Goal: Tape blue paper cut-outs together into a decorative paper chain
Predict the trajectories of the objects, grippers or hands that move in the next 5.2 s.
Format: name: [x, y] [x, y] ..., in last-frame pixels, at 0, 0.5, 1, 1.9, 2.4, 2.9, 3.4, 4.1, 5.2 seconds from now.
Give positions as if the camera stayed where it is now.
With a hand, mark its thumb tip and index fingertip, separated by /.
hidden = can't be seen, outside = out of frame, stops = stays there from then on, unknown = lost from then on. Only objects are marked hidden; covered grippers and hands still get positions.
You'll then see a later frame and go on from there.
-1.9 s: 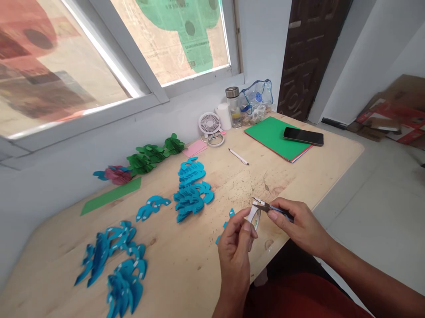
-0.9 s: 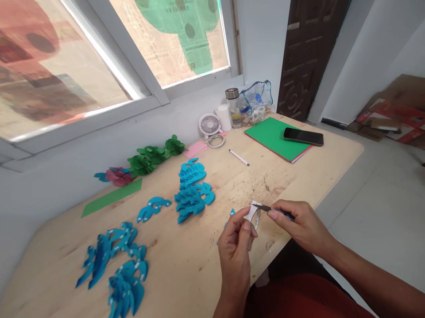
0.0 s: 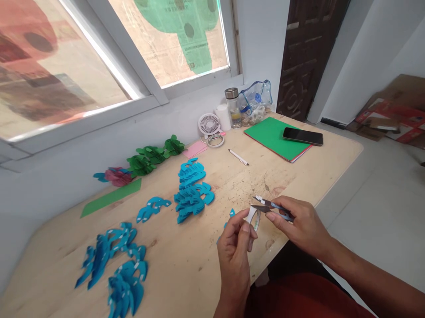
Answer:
blue-handled thread snips: [272, 208] [267, 213] [266, 213] [265, 219] [265, 221] [269, 217] [285, 199] [305, 186] [276, 215]
thin roll of white tape: [254, 223] [255, 228] [253, 229] [250, 237] [245, 240] [249, 235] [262, 211] [268, 167] [274, 172]
left hand: [248, 223]/[249, 213] [252, 226]/[254, 217] [252, 226]/[253, 217] [254, 223]/[259, 223] [254, 224]/[260, 225] [259, 221]/[263, 223] [266, 207]/[270, 201] [280, 179]/[283, 160] [255, 204]/[258, 209]
right hand: [267, 215]/[269, 215] [261, 218]/[263, 220] [260, 219]/[261, 220] [259, 225]/[262, 227] [260, 227]/[261, 229] [264, 222]/[265, 226] [282, 203]/[281, 202] [303, 189]/[301, 189] [274, 221]/[277, 216]

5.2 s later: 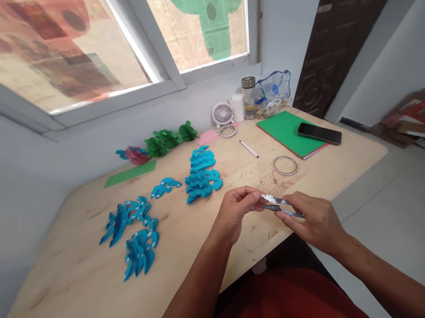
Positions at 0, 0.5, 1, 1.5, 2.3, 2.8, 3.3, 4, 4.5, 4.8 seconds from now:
blue-handled thread snips: [283, 207] [271, 214] [273, 216] [271, 216] [270, 219] [275, 212] [297, 176] [301, 179] stops
left hand: [263, 193]/[265, 198] [252, 204]/[254, 209] [251, 209]/[250, 195] [248, 212]/[250, 193] [251, 211]/[250, 183] [248, 207]/[239, 184] [236, 220]/[220, 203] [219, 241]/[204, 222] [224, 245]/[210, 223] [225, 228]/[217, 206]
right hand: [280, 212]/[283, 208] [269, 221]/[274, 214] [270, 222]/[277, 219] [268, 220]/[278, 219] [267, 223]/[276, 222] [273, 214]/[279, 215] [293, 178]/[299, 178] [245, 226]/[242, 227] [235, 233]/[237, 236] [244, 234]/[248, 237]

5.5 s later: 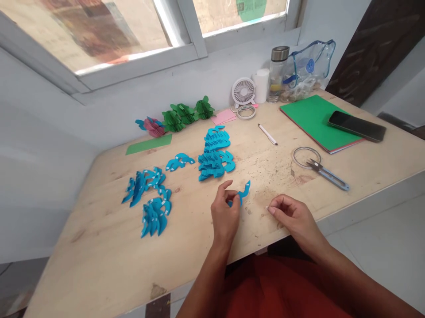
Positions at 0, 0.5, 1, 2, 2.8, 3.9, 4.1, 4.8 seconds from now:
curved blue paper cut-out: [241, 194] [244, 200] [243, 200] [244, 201] [242, 200] [245, 209] [246, 211] [242, 205]
left hand: [237, 196]/[233, 183] [239, 204]/[230, 193] [238, 207]/[228, 196] [240, 210]/[227, 194] [238, 210]/[223, 195] [231, 212]/[228, 195] [231, 212]/[229, 196] [239, 211]/[228, 195]
right hand: [268, 208]/[272, 212] [248, 208]/[252, 211] [244, 209]/[248, 213] [245, 209]/[248, 215] [247, 208]/[246, 209] [257, 205]/[253, 202] [255, 210]/[249, 206] [261, 202]/[258, 206]

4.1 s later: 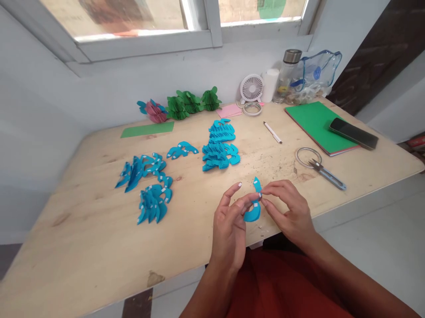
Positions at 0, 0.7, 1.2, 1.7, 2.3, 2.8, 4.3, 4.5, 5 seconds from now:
curved blue paper cut-out: [254, 201] [250, 196] [249, 191] [255, 188] [261, 193] [260, 197] [254, 191] [257, 189] [260, 191]
left hand: [245, 199]/[239, 185] [251, 199]/[239, 184] [252, 197]/[242, 179] [249, 202]/[232, 185] [254, 208]/[245, 186] [252, 209]/[246, 186] [247, 207]/[238, 186] [248, 206]/[238, 186] [254, 206]/[241, 187]
right hand: [265, 199]/[261, 195] [271, 193]/[268, 196] [263, 202]/[255, 202] [264, 201]/[257, 203] [261, 204]/[258, 209] [259, 209]/[256, 214] [267, 207]/[264, 210] [277, 198]/[273, 193] [264, 203]/[264, 212]

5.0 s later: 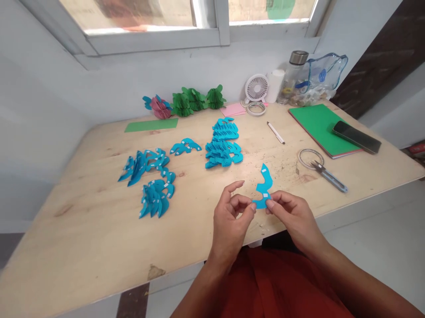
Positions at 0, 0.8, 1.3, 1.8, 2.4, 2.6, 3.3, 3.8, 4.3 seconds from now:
curved blue paper cut-out: [263, 189] [253, 195] [253, 193] [257, 201] [263, 210] [270, 216] [262, 230] stops
left hand: [257, 204]/[244, 185] [249, 199]/[238, 182] [255, 196]/[240, 176] [255, 205]/[247, 183] [267, 201]/[251, 185] [275, 206]/[262, 188] [270, 216]/[270, 195] [273, 220]/[270, 197] [273, 218]/[269, 194]
right hand: [267, 201]/[267, 210] [260, 207]/[264, 216] [260, 209]/[265, 221] [266, 200]/[264, 204] [269, 206]/[268, 213] [278, 196]/[274, 200] [275, 197]/[267, 196] stops

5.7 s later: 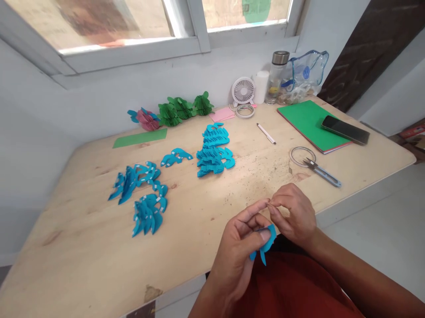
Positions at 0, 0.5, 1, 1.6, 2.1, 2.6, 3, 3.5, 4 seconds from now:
curved blue paper cut-out: [266, 244] [262, 240] [248, 224] [256, 215] [255, 215] [252, 215] [252, 214] [248, 214] [245, 212]
left hand: [272, 232]/[269, 205] [269, 228]/[265, 204] [254, 214]/[250, 200] [256, 203]/[251, 200] [256, 205]/[251, 200] [250, 206]/[246, 199] [249, 205]/[244, 197] [246, 204]/[240, 195] [244, 204]/[237, 196]
right hand: [270, 203]/[270, 210] [267, 207]/[267, 214] [263, 197]/[267, 204] [257, 202]/[257, 207] [258, 203]/[256, 207] [255, 204]/[254, 208] [255, 202]/[254, 208] [253, 202]/[250, 208] [257, 205]/[248, 205]

